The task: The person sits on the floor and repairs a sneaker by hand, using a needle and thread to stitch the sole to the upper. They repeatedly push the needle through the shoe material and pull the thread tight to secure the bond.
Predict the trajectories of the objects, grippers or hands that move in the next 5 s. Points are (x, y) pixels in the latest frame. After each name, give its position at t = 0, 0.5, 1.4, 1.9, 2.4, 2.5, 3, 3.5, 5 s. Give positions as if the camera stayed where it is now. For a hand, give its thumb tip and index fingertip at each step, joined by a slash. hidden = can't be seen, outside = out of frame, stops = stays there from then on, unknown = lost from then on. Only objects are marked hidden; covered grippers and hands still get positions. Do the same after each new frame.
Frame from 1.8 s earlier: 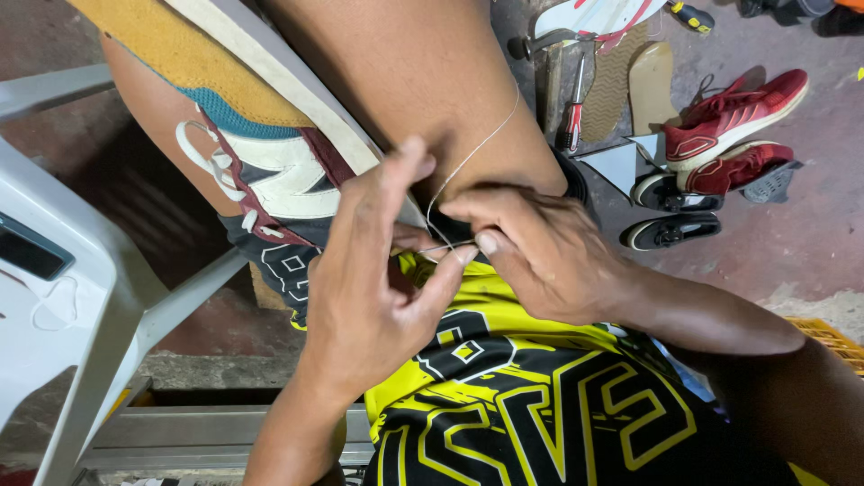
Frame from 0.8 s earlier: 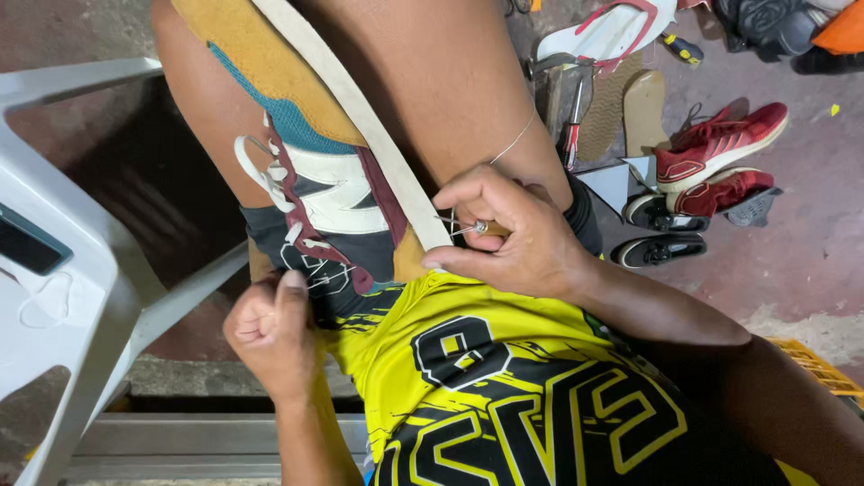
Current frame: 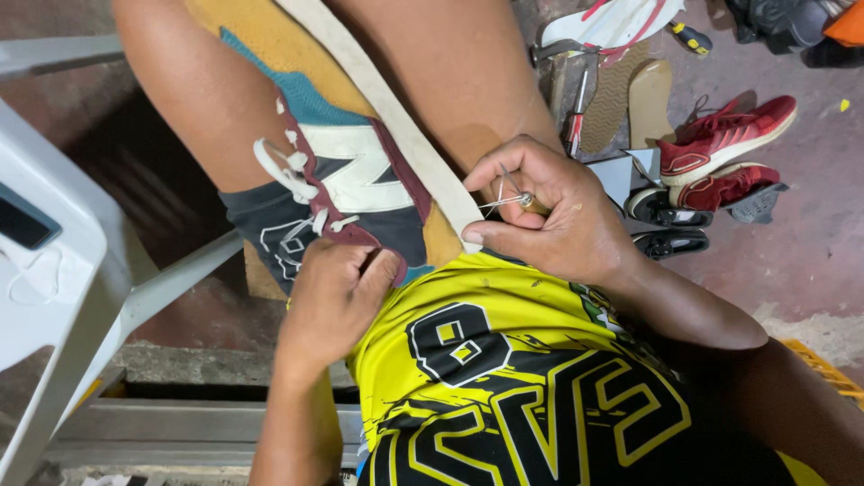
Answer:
multicolored N-logo sneaker: (331, 124) (315, 133) (343, 153) (361, 190) (323, 145) (302, 147) (325, 159) (334, 160) (400, 186)
wooden-handled stitching awl: (529, 203) (512, 178) (477, 126) (462, 128) (479, 181) (505, 193) (427, 278) (453, 254) hidden
white stitching thread: (499, 196) (501, 183) hidden hidden hidden (443, 235) (537, 160) (534, 145) (504, 146)
left hand: (391, 253)/(378, 267) (367, 256)/(358, 275) (399, 276)/(400, 238) (415, 284)/(403, 249) (427, 265)/(405, 248) (395, 268)/(388, 253) (359, 282)/(365, 228) (396, 276)/(398, 243) (409, 291)/(417, 262)
right hand: (469, 237)/(474, 186) (514, 275)/(492, 153) (464, 157)/(477, 186) (434, 155)/(457, 184) (480, 149)/(456, 195) (501, 161)/(469, 174) (477, 282)/(439, 270) (506, 260)/(460, 238) (493, 263)/(494, 261)

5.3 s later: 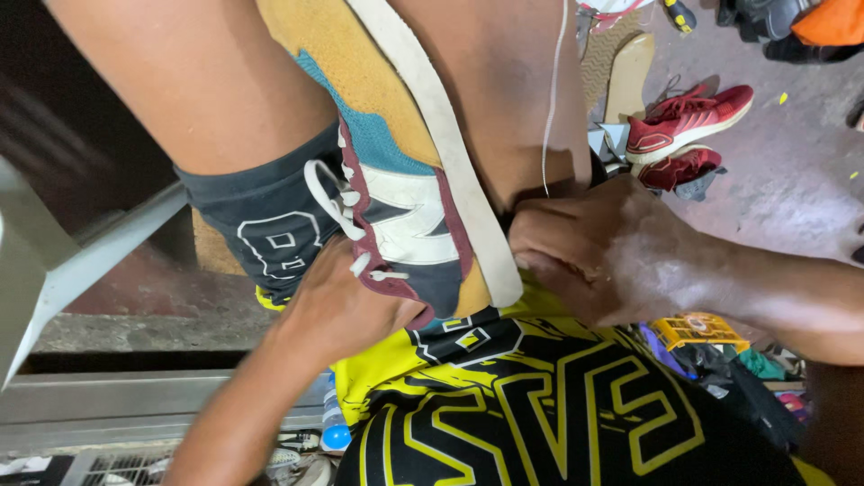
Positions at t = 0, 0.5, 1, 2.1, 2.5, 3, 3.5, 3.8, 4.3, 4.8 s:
multicolored N-logo sneaker: (398, 162) (429, 132) (416, 132) (362, 162) (361, 178) (349, 167) (391, 128) (399, 127) (393, 139) (397, 145)
wooden-handled stitching awl: hidden (571, 213) (568, 215) hidden hidden hidden (605, 220) (620, 232) (609, 224) (663, 226)
white stitching thread: (551, 115) (561, 91) (564, 70) (448, 48) (428, 74) (483, 101) (533, 85) (543, 77) (525, 77) (538, 83)
left hand: (418, 290)/(413, 277) (231, 280)/(218, 274) (358, 325)/(366, 327) (402, 278)/(415, 254) (391, 291)/(398, 244) (388, 278)/(393, 273) (568, 254)/(549, 227) (506, 227)/(505, 225) (538, 284)/(565, 160) (547, 296)/(557, 181)
right hand: (533, 247)/(546, 257) (546, 229)/(551, 226) (542, 230)/(527, 228) (535, 264)/(518, 233) (516, 266)/(530, 237) (560, 203)/(611, 197) (562, 230)/(616, 218) (565, 274)/(560, 204) (564, 258)/(564, 247) (596, 255)/(601, 247)

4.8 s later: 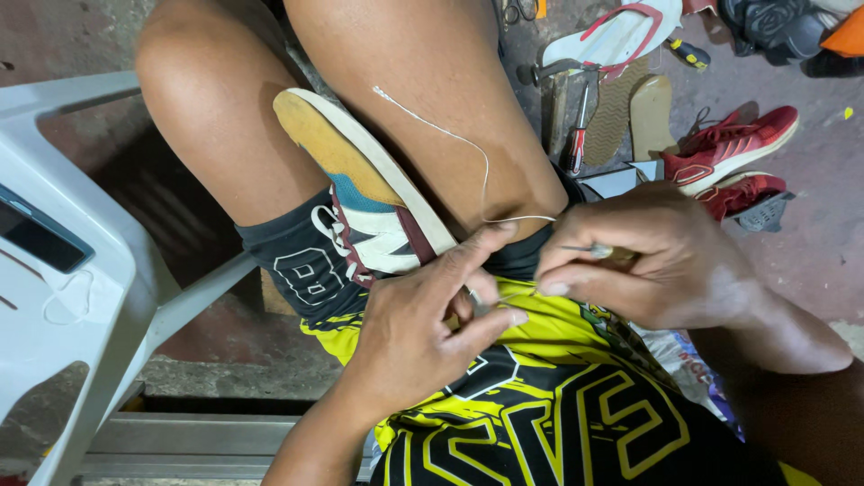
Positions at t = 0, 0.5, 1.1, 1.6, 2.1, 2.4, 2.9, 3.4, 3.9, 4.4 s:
multicolored N-logo sneaker: (375, 209) (370, 209) (368, 207) (396, 208) (393, 203) (392, 200) (379, 205) (383, 217) (387, 220) (363, 212)
wooden-handled stitching awl: (603, 252) (664, 129) (518, 294) (522, 275) (516, 269) (528, 271) (512, 261) (524, 257) (484, 202) (494, 246)
white stitching thread: (479, 151) (520, 211) (526, 197) (505, 217) (527, 207) (516, 220) (536, 196) (505, 176) (439, 189) (435, 190)
left hand: (515, 321)/(502, 224) (520, 324)/(472, 194) (499, 317)/(477, 222) (418, 297)/(405, 313) (313, 314)/(298, 328) (421, 306)/(408, 314) (403, 302)/(394, 320) (412, 312)/(423, 288) (420, 318)/(423, 302) (439, 307)/(426, 293)
right hand: (551, 282)/(553, 275) (628, 102)/(648, 110) (533, 289)/(502, 254) (479, 326)/(476, 236) (475, 316)/(471, 225) (483, 329)/(487, 204) (495, 315)/(485, 244) (515, 221)/(512, 244) (461, 225)/(477, 243) (498, 224)/(475, 254)

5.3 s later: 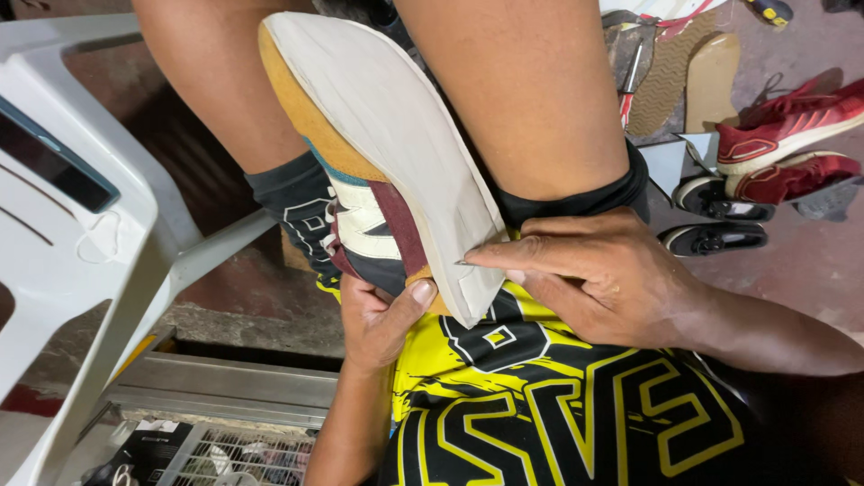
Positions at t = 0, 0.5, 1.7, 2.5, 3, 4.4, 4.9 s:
multicolored N-logo sneaker: (385, 173) (402, 171) (423, 173) (433, 176) (431, 166) (415, 170) (417, 169)
wooden-handled stitching awl: (473, 263) (526, 237) hidden hidden hidden hidden hidden
white stitching thread: (485, 199) (494, 226) hidden hidden (358, 279) hidden hidden
left hand: (425, 286)/(411, 233) (416, 292)/(427, 267) (435, 273)/(440, 258) (438, 280)/(439, 268) (296, 293)/(302, 299) (428, 274)/(426, 288) (430, 276)/(426, 287)
right hand: (523, 274)/(475, 250) (549, 245)/(516, 226) (533, 247)/(517, 244) (503, 243)/(510, 247) (522, 236)/(525, 232) (511, 253)/(514, 241) (529, 247)/(515, 225)

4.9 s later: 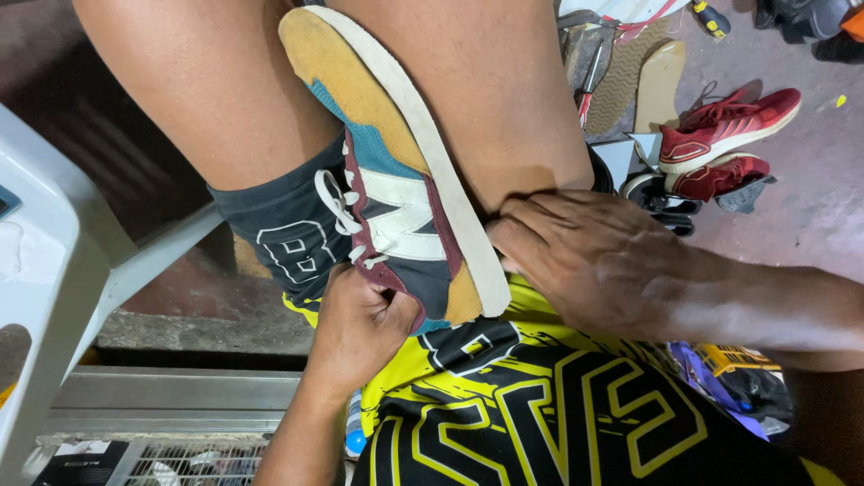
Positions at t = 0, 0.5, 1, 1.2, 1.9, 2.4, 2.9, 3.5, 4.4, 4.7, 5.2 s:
multicolored N-logo sneaker: (398, 173) (403, 177) (401, 169) (396, 169) (381, 159) (383, 155) (375, 151) (359, 166) (371, 159) (374, 166) (383, 166)
wooden-handled stitching awl: hidden hidden hidden (520, 234) (624, 227) (584, 230) (573, 224) (581, 222) (532, 236) (756, 39) (629, 157)
white stitching thread: hidden hidden (520, 239) (511, 238) (509, 235) (519, 238) (472, 244) (466, 252) (497, 265) (526, 180) (537, 167)
left hand: (412, 288)/(408, 299) (415, 297)/(414, 302) (418, 292)/(415, 297) (415, 290)/(415, 295) (513, 303)/(491, 280) (492, 245)/(484, 236) (432, 243)/(446, 188) (430, 259)/(455, 196) (519, 307)/(501, 171) (522, 306)/(501, 160) (484, 299)/(486, 236)
right hand: (521, 260)/(506, 236) (513, 265)/(538, 237) (515, 266)/(555, 231) (551, 242)/(548, 223) (576, 228)/(611, 219) (533, 259)/(518, 225) (555, 258)/(538, 250) (556, 262)/(554, 259) (507, 241)/(510, 229) (729, 31)/(751, 30) (530, 263)/(503, 231)

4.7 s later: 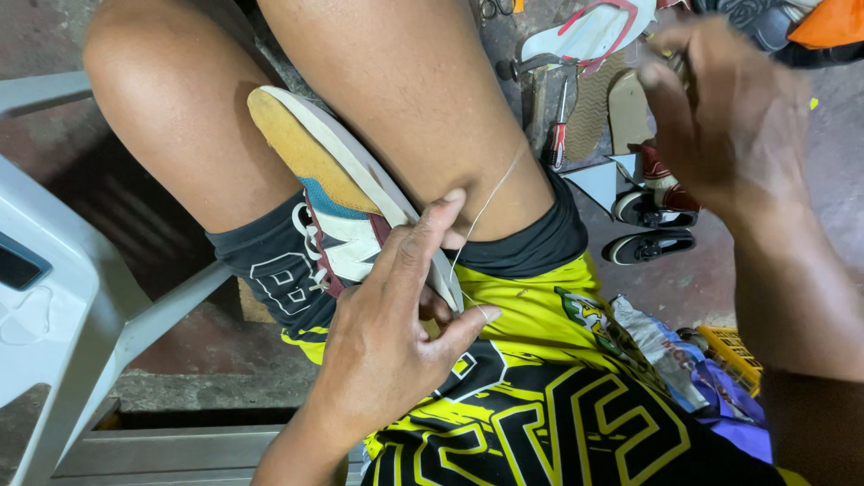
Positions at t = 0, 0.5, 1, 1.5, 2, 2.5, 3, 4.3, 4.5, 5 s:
multicolored N-logo sneaker: (344, 205) (351, 205) (375, 212) (393, 220) (380, 230) (380, 224) (403, 251) (353, 214) stops
wooden-handled stitching awl: (675, 65) (580, 176) (499, 270) (507, 272) (532, 261) (564, 247) (493, 262) (441, 297) (446, 290) (475, 264)
white stitching thread: (486, 205) (493, 193) (490, 240) (499, 248) (494, 242) (489, 263) (521, 198) (500, 183) (499, 181) (483, 172)
left hand: (491, 319)/(450, 191) (455, 314)/(443, 257) (394, 298)/(382, 321) (296, 335)/(289, 348) (393, 310)/(400, 317) (397, 312)/(402, 289) (422, 320)/(425, 320) (390, 321)/(380, 263) (401, 315)/(390, 269) (382, 326)/(394, 303)
right hand: (649, 61)/(670, 57) (503, 280)/(476, 252) (454, 325)/(450, 239) (464, 322)/(456, 234) (517, 338)/(492, 209) (525, 265)/(543, 272) (460, 274)/(487, 287) (479, 306)/(437, 286) (490, 299)/(445, 278) (506, 267)/(465, 255)

